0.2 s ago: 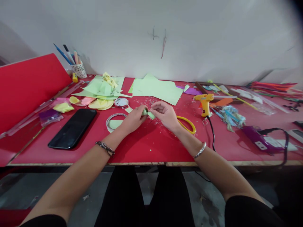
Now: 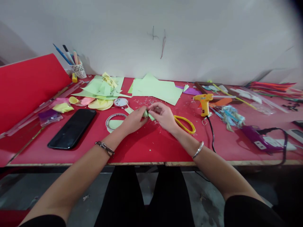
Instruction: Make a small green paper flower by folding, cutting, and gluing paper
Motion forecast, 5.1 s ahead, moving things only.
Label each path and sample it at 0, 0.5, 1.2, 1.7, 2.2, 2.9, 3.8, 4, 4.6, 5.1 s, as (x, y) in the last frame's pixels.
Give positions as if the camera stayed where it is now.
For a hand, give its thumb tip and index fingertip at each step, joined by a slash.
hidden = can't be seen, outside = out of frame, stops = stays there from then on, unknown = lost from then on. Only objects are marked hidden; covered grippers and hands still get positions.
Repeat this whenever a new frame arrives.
left hand: (147, 118)/(149, 113) (152, 116)/(149, 114) (147, 110)/(143, 114) (144, 111)/(142, 114) (146, 110)/(146, 114) (149, 109)/(146, 116) (148, 113)/(144, 117) (148, 113)/(144, 118) (152, 119)/(153, 115) (151, 117)/(150, 114)
right hand: (149, 111)/(150, 109) (150, 110)/(151, 110) (149, 117)/(144, 110) (147, 118)/(143, 114) (148, 114)/(145, 112) (149, 112)/(148, 109) (150, 116)/(145, 109) (150, 116)/(145, 112) (149, 115)/(146, 112) (150, 113)/(144, 110)

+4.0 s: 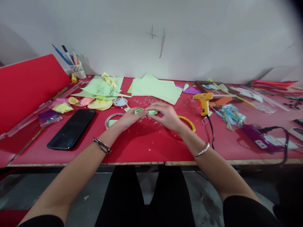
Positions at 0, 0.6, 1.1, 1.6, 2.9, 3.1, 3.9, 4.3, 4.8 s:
left hand: (147, 113)/(143, 117) (151, 119)/(152, 115) (151, 117)/(150, 113) (150, 116)/(149, 114) (149, 116)/(150, 109) (148, 116)/(150, 109) (144, 114)/(145, 111) (145, 115)/(147, 110) (150, 117)/(149, 109)

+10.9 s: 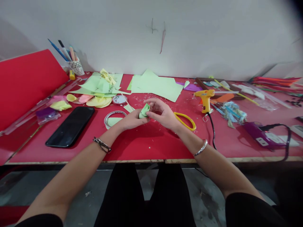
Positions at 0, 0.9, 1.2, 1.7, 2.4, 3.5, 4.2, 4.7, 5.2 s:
left hand: (147, 120)/(145, 120) (150, 122)/(146, 120) (149, 122)/(148, 120) (151, 120)/(152, 116) (150, 117)/(151, 114) (150, 116)/(148, 114) (150, 115)/(151, 113) (147, 114)/(151, 112) (145, 115)/(145, 116)
right hand: (147, 113)/(144, 104) (147, 114)/(145, 115) (147, 115)/(146, 116) (148, 113)/(149, 111) (147, 112)/(146, 112) (150, 109)/(148, 106) (149, 109)/(150, 108) (149, 109)/(148, 110) (150, 112)/(149, 112)

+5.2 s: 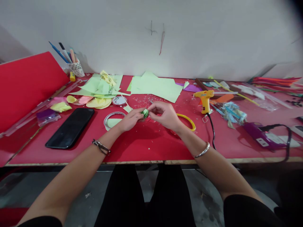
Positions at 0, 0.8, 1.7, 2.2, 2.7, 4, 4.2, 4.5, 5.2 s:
left hand: (144, 116)/(144, 117) (145, 120)/(149, 121) (144, 117)/(146, 117) (148, 115)/(148, 112) (146, 108)/(151, 102) (146, 108)/(152, 104) (149, 111)/(153, 103) (150, 114)/(153, 102) (150, 113)/(153, 101)
right hand: (149, 113)/(148, 113) (149, 118)/(147, 120) (149, 114)/(146, 116) (149, 113)/(149, 114) (150, 112)/(147, 113) (150, 112)/(149, 114) (151, 110)/(151, 112) stops

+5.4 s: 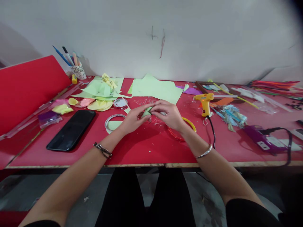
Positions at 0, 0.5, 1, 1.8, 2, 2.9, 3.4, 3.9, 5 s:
left hand: (152, 116)/(155, 105) (151, 116)/(156, 106) (151, 116)/(155, 108) (150, 114)/(154, 113) (148, 113)/(152, 113) (147, 113)/(153, 112) (148, 119)/(154, 115) (148, 121)/(153, 116) (148, 119)/(150, 115)
right hand: (152, 113)/(150, 113) (155, 114)/(150, 114) (154, 115)/(151, 115) (153, 119)/(150, 120) (153, 118)/(150, 119) (150, 117)/(147, 119) (150, 119)/(150, 120) (149, 119)/(148, 120) (153, 113)/(152, 115)

